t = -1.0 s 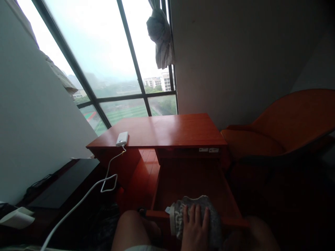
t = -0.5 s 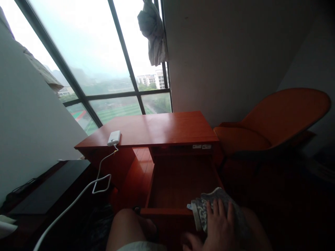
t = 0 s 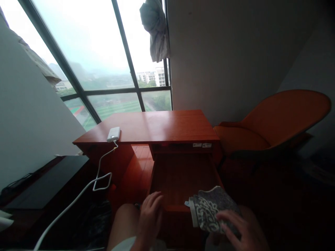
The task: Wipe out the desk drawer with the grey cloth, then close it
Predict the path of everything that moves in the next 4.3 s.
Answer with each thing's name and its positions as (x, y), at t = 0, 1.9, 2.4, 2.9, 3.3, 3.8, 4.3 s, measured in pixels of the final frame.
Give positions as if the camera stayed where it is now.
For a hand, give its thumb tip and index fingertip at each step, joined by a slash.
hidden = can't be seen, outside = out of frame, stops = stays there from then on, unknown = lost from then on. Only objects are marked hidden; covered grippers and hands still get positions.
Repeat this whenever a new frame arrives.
grey patterned cloth: (210, 210) (213, 172) (224, 170) (214, 162) (221, 168) (230, 187) (218, 165)
left hand: (159, 208)/(165, 198) (147, 202)/(149, 196) stops
right hand: (221, 227)/(214, 221) (220, 186)/(218, 171) (224, 172)/(223, 173) (210, 169)/(210, 163) (218, 173)/(216, 175) (227, 192)/(226, 195) (217, 171)/(216, 172)

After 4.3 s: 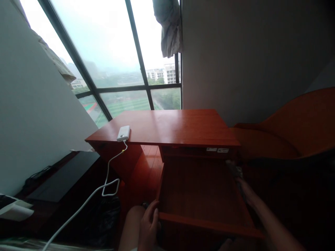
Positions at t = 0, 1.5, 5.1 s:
grey patterned cloth: (236, 173) hidden (266, 229)

